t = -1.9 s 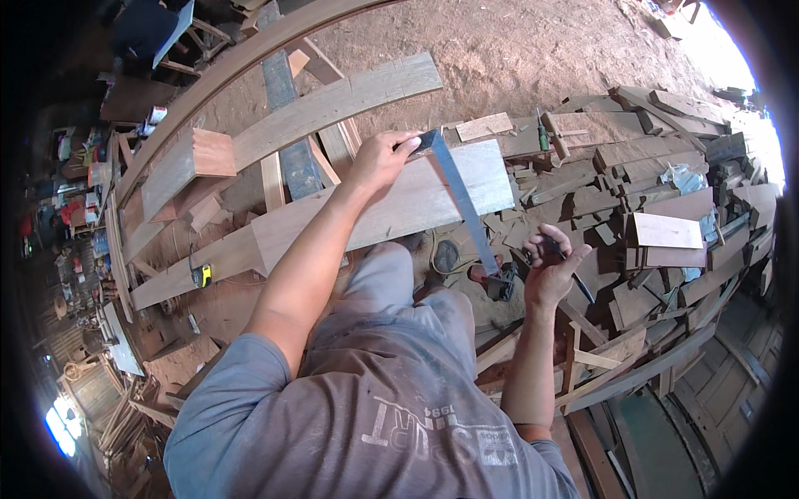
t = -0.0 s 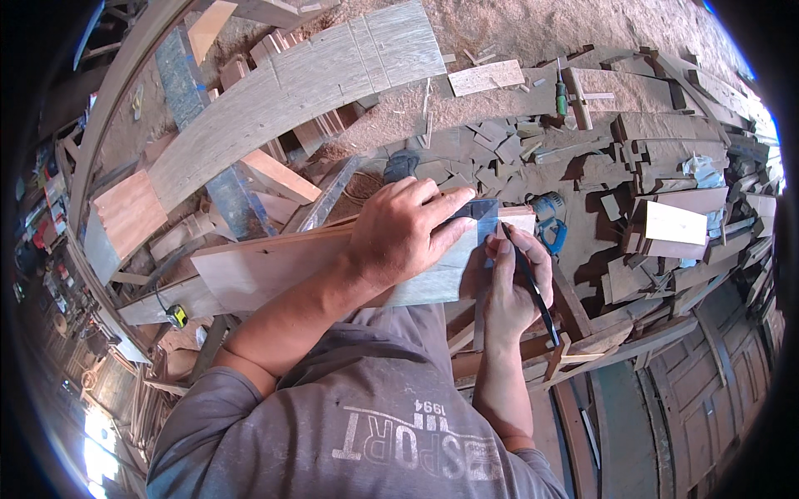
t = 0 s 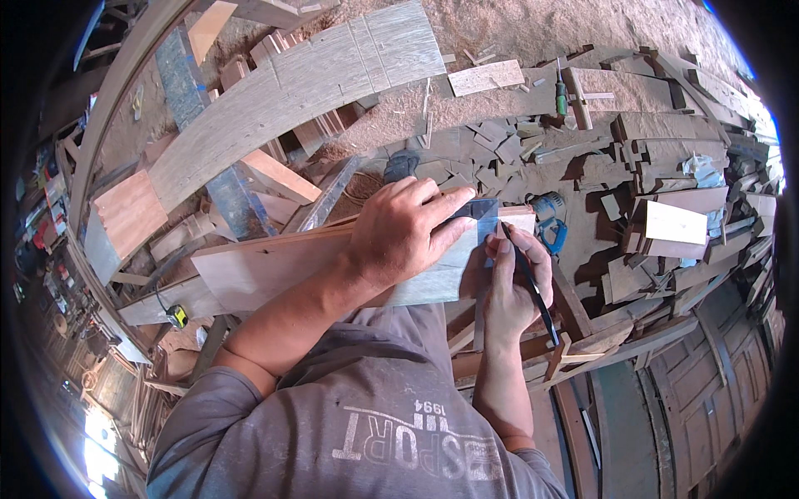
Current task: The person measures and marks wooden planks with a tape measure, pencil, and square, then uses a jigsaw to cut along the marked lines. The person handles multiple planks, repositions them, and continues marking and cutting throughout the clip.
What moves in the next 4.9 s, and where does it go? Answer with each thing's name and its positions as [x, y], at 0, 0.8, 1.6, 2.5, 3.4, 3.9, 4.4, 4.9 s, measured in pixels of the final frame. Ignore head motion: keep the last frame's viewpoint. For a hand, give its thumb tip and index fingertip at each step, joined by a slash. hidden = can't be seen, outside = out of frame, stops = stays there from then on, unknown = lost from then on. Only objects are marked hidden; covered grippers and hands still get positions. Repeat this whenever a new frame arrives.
metal try square: [486, 243] [486, 249] [457, 250] [234, 315] [248, 290] [246, 290] [248, 291] [284, 306]
black marking pen: [532, 287] [516, 336] [517, 266] [252, 242] [266, 213] [257, 217] [208, 193] [229, 293]
left hand: [465, 228]/[469, 194] [465, 223]/[468, 191] [431, 209]/[423, 173] [296, 315]/[247, 301] [273, 255]/[232, 244] [268, 254]/[229, 247] [263, 250]/[229, 240] [279, 227]/[254, 221]
right hand: [502, 245]/[512, 234] [496, 287]/[504, 281] [500, 234]/[512, 212] [232, 252]/[235, 245] [269, 235]/[257, 231] [266, 238]/[249, 236] [222, 224]/[225, 224] [239, 311]/[242, 299]

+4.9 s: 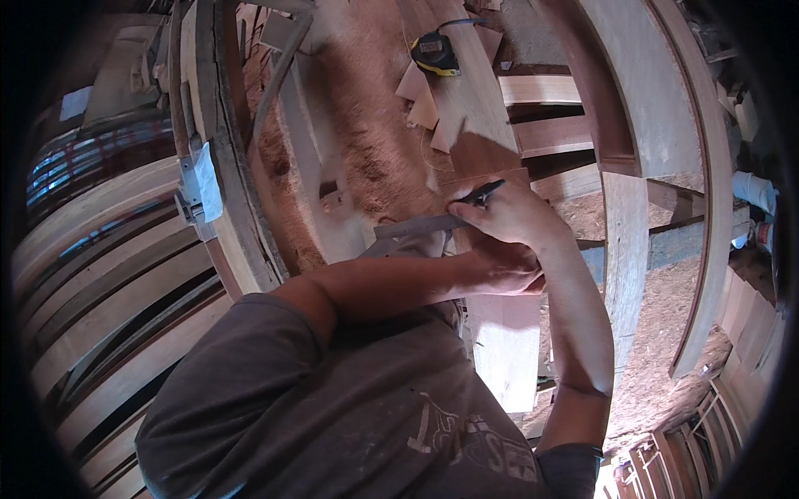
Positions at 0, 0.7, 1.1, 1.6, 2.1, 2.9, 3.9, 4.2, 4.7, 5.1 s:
metal try square: [431, 225] [496, 204] [491, 239] [480, 301] [450, 305] [467, 467] [505, 392] [511, 395] stops
black marking pen: [481, 192] [529, 333] [475, 385] [433, 418] hidden hidden [457, 429] [482, 427] [489, 416] [491, 413]
short pale wooden plank: [502, 306] [502, 306] [514, 305] [461, 406] [442, 460] [462, 459] stops
left hand: [536, 279]/[548, 255] [548, 271]/[555, 245] [569, 294]/[571, 269] [550, 340]/[558, 304] [537, 334]/[535, 300] [482, 479]/[490, 453] [526, 376]/[541, 371] stops
right hand: [461, 209]/[464, 201] [506, 319]/[550, 310] [470, 332]/[538, 329] [448, 418]/[435, 424] [446, 495]/[418, 492] [457, 391]/[480, 391] [469, 437]/[484, 418] [501, 410]/[509, 411] [507, 395]/[513, 396] [507, 391]/[515, 393]

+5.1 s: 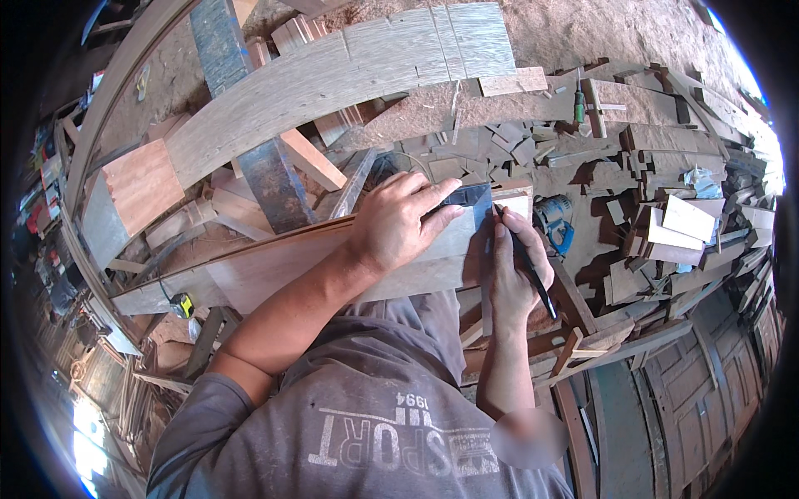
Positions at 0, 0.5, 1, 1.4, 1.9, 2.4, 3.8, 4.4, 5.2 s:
metal try square: [483, 237] [485, 244] [492, 239] [281, 234] [259, 279] [273, 273] [256, 270] [274, 273] [278, 271]
black marking pen: [528, 266] [522, 276] [526, 344] [410, 339] [343, 253] [299, 190] [289, 196] [307, 194] [313, 192]
left hand: [459, 213]/[458, 180] [459, 210]/[458, 178] [461, 193]/[456, 162] [360, 364]/[346, 276] [337, 269]/[277, 241] [312, 236]/[266, 211] [306, 234]/[260, 223] [308, 232]/[269, 220] [314, 250]/[290, 241]
right hand: [498, 231]/[506, 217] [500, 244]/[505, 232] [515, 307]/[521, 300] [356, 306]/[363, 266] [270, 209]/[275, 207] [291, 209]/[282, 210] [287, 213]/[267, 211] [304, 213]/[286, 207] [310, 212]/[292, 206]

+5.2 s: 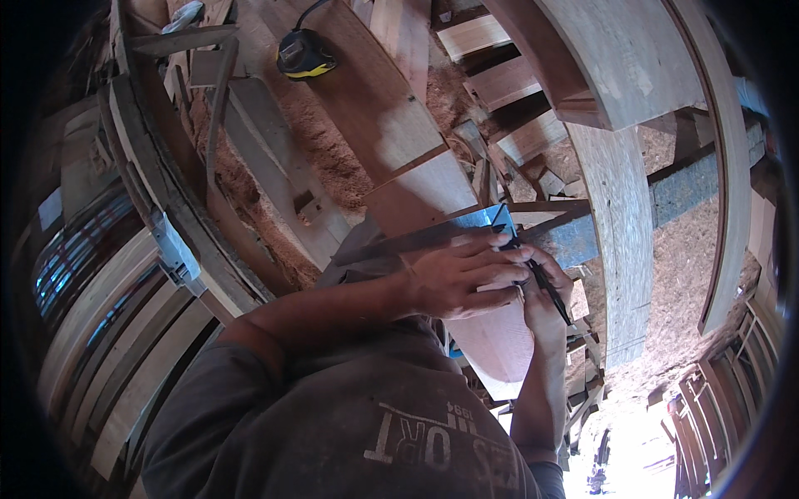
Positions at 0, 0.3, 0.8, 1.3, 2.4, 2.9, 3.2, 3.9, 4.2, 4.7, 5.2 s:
metal try square: [439, 233] [433, 226] [428, 220] [428, 219] [391, 222] [427, 201] [431, 205] [489, 337] [469, 354] [532, 258] [556, 258]
black marking pen: [549, 289] [549, 284] [549, 278] [549, 276] [426, 186] [518, 141] [510, 241] [475, 393] [446, 398] [470, 353] [489, 331]
left hand: [499, 301]/[513, 289] [509, 298]/[527, 267] [511, 285]/[524, 251] [510, 283]/[524, 250] [519, 256]/[521, 233] [522, 256]/[529, 222] [529, 269]/[533, 239] [478, 390]/[494, 371] [450, 389]/[459, 376] [448, 262]/[461, 256] [474, 258]/[498, 251]
right hand: [519, 268]/[520, 245] [517, 258]/[518, 236] [513, 253]/[514, 227] [512, 254]/[513, 228] [401, 212]/[394, 202] [488, 171]/[480, 160] [538, 178]/[537, 180] [479, 377]/[497, 373] [452, 401]/[466, 378] [483, 332]/[492, 330] [498, 305]/[501, 309]

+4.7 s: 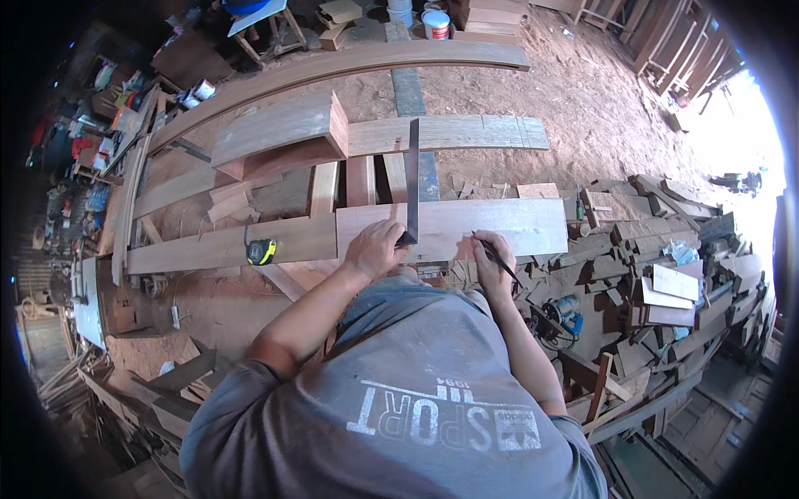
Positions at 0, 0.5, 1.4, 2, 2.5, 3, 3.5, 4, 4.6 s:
metal try square: [413, 190] [417, 176] [415, 179] [461, 187] [646, 244] [596, 221] [587, 242] [570, 309] [513, 469]
black marking pen: [498, 259] [481, 239] [513, 246] [538, 293] [555, 328] [552, 335] [549, 342] [546, 349] [471, 462]
short pale wooden plank: [452, 231] [452, 231] [452, 231] [488, 224] [623, 283] [616, 296] [666, 297] stops
left hand: [409, 247]/[401, 233] [416, 232]/[410, 213] [421, 238]/[406, 210] [429, 261]/[436, 204] [614, 292]/[610, 252] [543, 264]/[537, 243] [535, 274]/[527, 260] [535, 271]/[529, 271] [476, 315]/[478, 308]
right hand: [476, 242]/[479, 236] [457, 226]/[465, 227] [495, 226]/[492, 226] [455, 288]/[454, 284] [570, 302]/[574, 299] [614, 313]/[613, 313] [601, 285]/[603, 283] [547, 332]/[560, 330] [480, 460]/[485, 468]

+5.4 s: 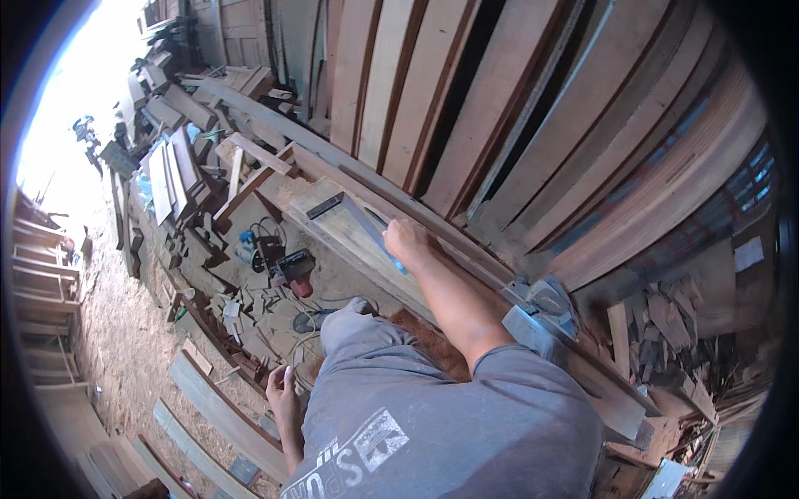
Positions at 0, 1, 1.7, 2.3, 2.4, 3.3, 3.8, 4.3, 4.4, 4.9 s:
metal try square: [356, 215] [314, 226] hidden hidden hidden hidden hidden hidden hidden hidden
yellow and black tape measure: outside outside outside outside outside outside outside outside outside [615, 404]
left hand: [289, 367]/[288, 365] [314, 424]/[315, 425] [382, 443]/[390, 443] [417, 434]/[421, 429] [422, 435]/[424, 428] [428, 390]/[432, 379] [424, 412]/[430, 401] [450, 498]/[452, 491] outside/[484, 497] [614, 408]/[611, 398]
right hand: [386, 232]/[397, 234] [275, 334]/[275, 327] [293, 355]/[295, 356] [337, 437]/[331, 429] [352, 454]/[343, 447] outside [342, 492]/outside outside [476, 493]/outside [541, 486]/[544, 492]

